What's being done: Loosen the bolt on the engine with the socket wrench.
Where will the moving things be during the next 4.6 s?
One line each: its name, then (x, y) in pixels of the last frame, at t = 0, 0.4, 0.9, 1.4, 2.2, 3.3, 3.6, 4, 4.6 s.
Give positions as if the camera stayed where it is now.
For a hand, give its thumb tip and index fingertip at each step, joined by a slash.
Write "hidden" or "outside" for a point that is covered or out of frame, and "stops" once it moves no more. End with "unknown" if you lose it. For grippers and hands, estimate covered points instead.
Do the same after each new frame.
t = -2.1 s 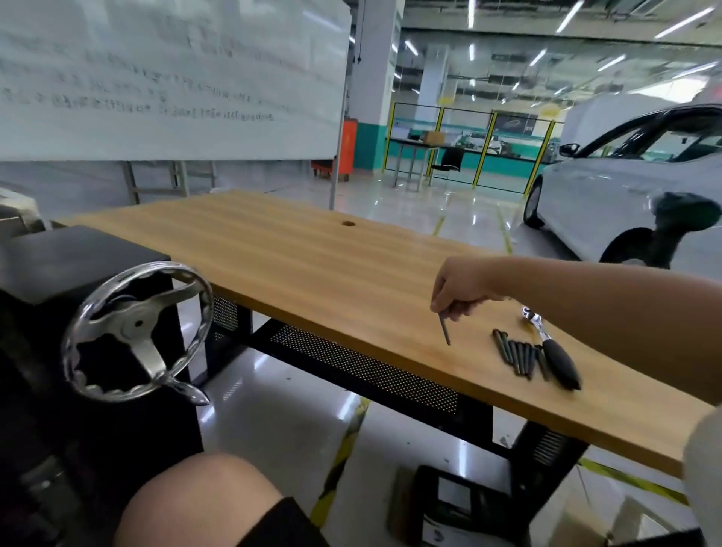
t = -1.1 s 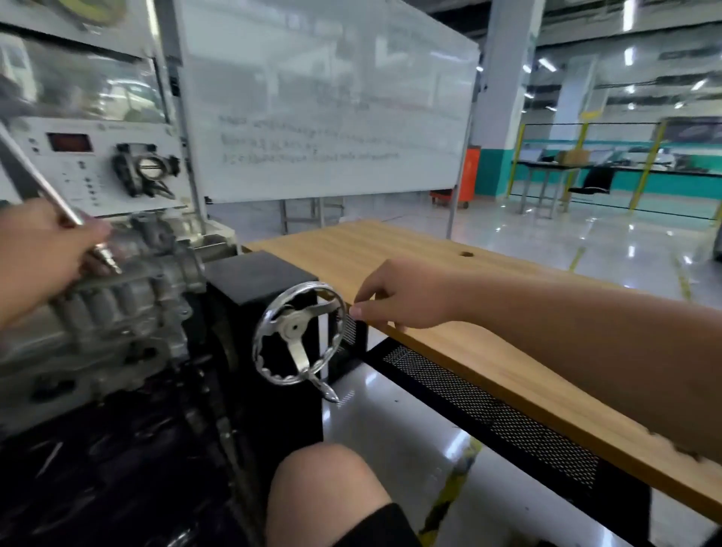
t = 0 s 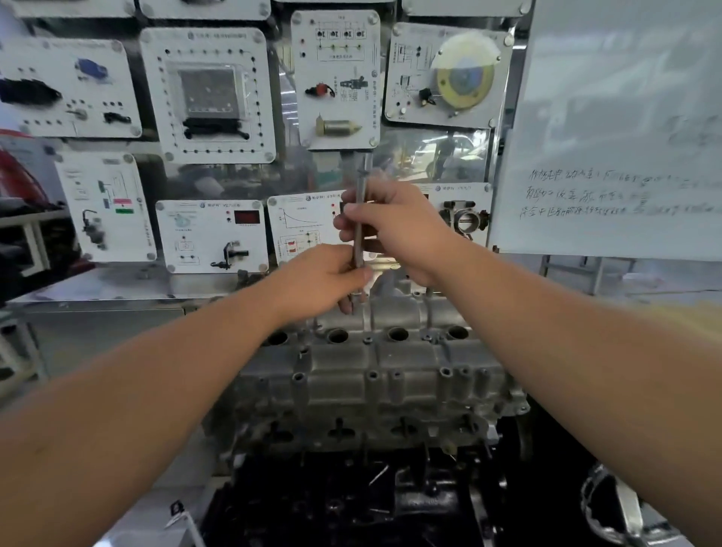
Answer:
chrome socket wrench extension bar: (360, 231) (366, 259) (365, 270) (367, 265) (366, 269) (363, 270) (367, 268) stops
left hand: (370, 272)/(362, 285) (381, 291)/(360, 307) (380, 308)/(342, 321) (379, 302)/(359, 317) (377, 315)/(359, 321) (378, 315)/(374, 313) stops
right hand: (349, 211)/(342, 207) (352, 238)/(349, 229) (351, 254)/(350, 244) (349, 224)/(333, 218) (350, 248)/(360, 251) (351, 257)/(357, 262) (351, 251)/(359, 254) (363, 244)/(374, 265) (365, 244)/(372, 256)

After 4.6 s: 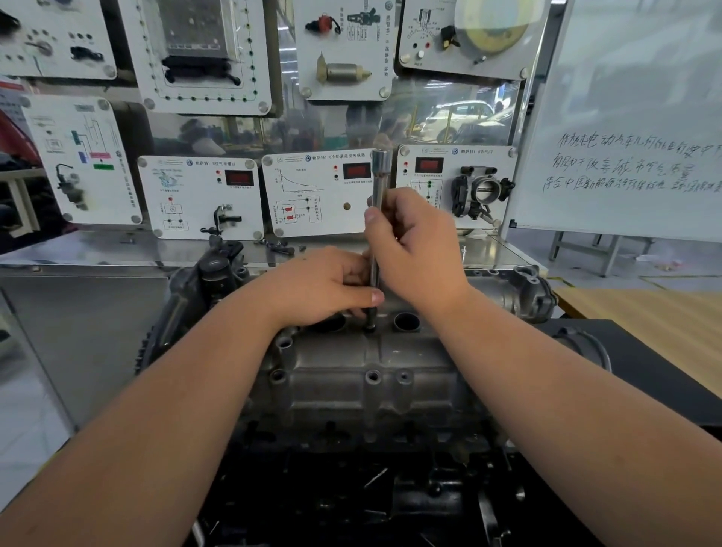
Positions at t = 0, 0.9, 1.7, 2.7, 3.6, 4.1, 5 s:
right hand: (370, 206)/(378, 223) (365, 207)/(373, 222) (357, 205)/(372, 213) (363, 208)/(374, 189) (359, 208)/(369, 186) (359, 205)/(371, 192) (355, 205)/(369, 193)

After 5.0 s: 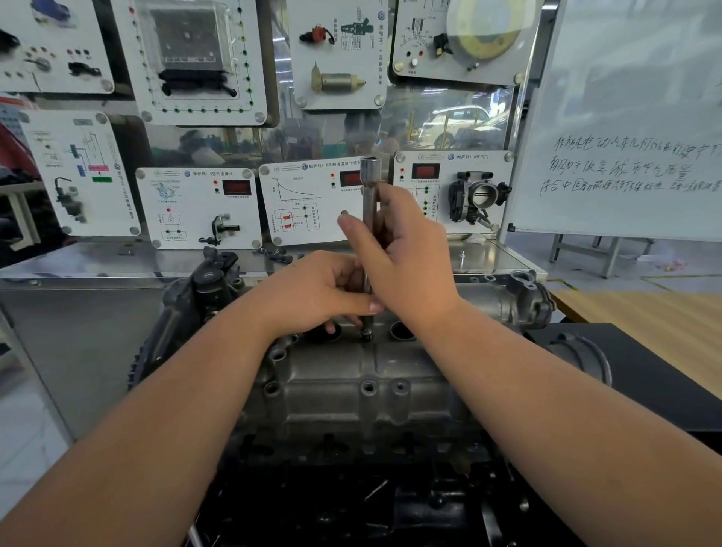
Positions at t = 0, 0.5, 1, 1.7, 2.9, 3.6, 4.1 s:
right hand: (348, 215)/(362, 203) (350, 210)/(366, 191) (357, 209)/(369, 204) (367, 207)/(364, 218) (352, 208)/(368, 192) (371, 201)/(365, 213) (366, 203)/(363, 214)

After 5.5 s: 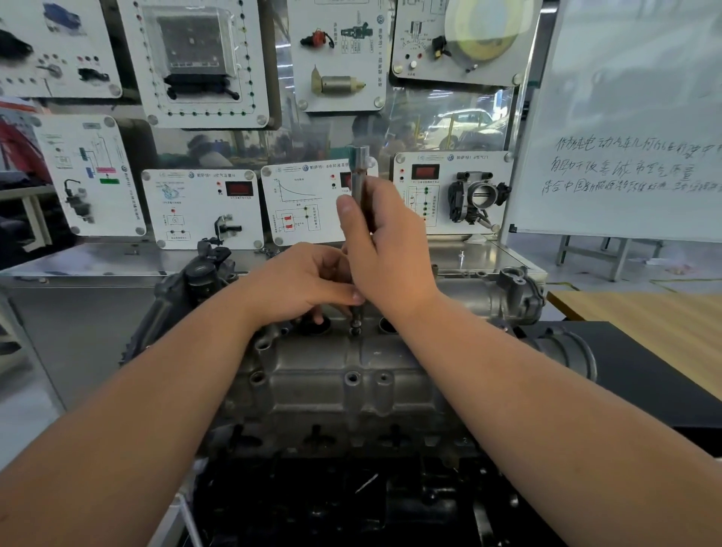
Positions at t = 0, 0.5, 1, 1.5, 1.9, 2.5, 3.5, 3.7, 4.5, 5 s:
right hand: (349, 197)/(353, 204) (349, 200)/(355, 214) (352, 194)/(350, 215) (346, 197)/(347, 213) (342, 201)/(351, 198) (357, 198)/(359, 205) (356, 197)/(354, 211) (351, 198)/(353, 186) (355, 196)/(353, 216) (354, 196)/(354, 217)

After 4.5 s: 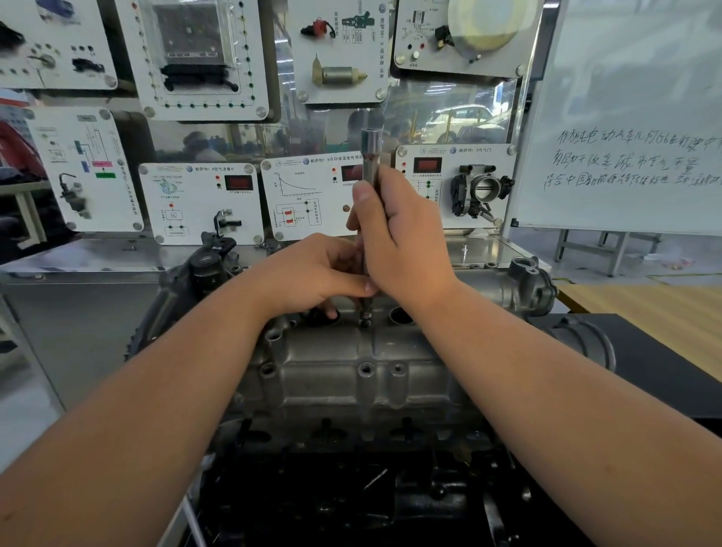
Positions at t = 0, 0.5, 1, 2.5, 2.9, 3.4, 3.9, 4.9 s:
right hand: (366, 182)/(363, 204) (365, 182)/(364, 205) (368, 183)/(363, 200) (364, 181)/(369, 167) (376, 180)/(368, 186) (370, 180)/(368, 188) (361, 181)/(367, 174) (348, 187)/(366, 171)

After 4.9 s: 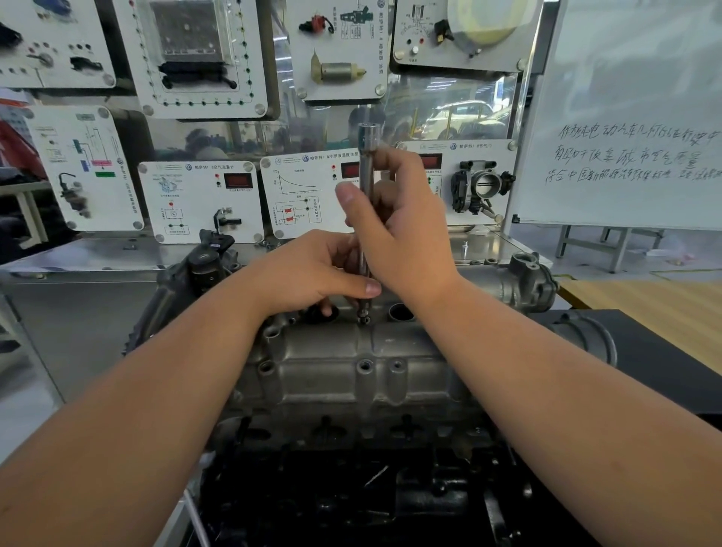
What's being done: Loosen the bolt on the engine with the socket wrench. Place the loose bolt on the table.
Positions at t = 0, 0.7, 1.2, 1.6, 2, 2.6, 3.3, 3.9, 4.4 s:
chrome socket wrench extension bar: (365, 220) (370, 220) (361, 204) (314, 182) (314, 187) hidden hidden hidden (346, 181)
long steel bolt: hidden hidden (364, 318) (365, 319) (356, 300) hidden hidden hidden hidden
left hand: (376, 286)/(377, 275) (375, 286)/(383, 272) (370, 265)/(372, 268) (344, 232)/(346, 239) (343, 236)/(347, 239) unknown
right hand: (345, 183)/(364, 167) (370, 179)/(362, 184) (393, 166)/(370, 187) (349, 311)/(355, 299) (358, 286)/(346, 284) unknown

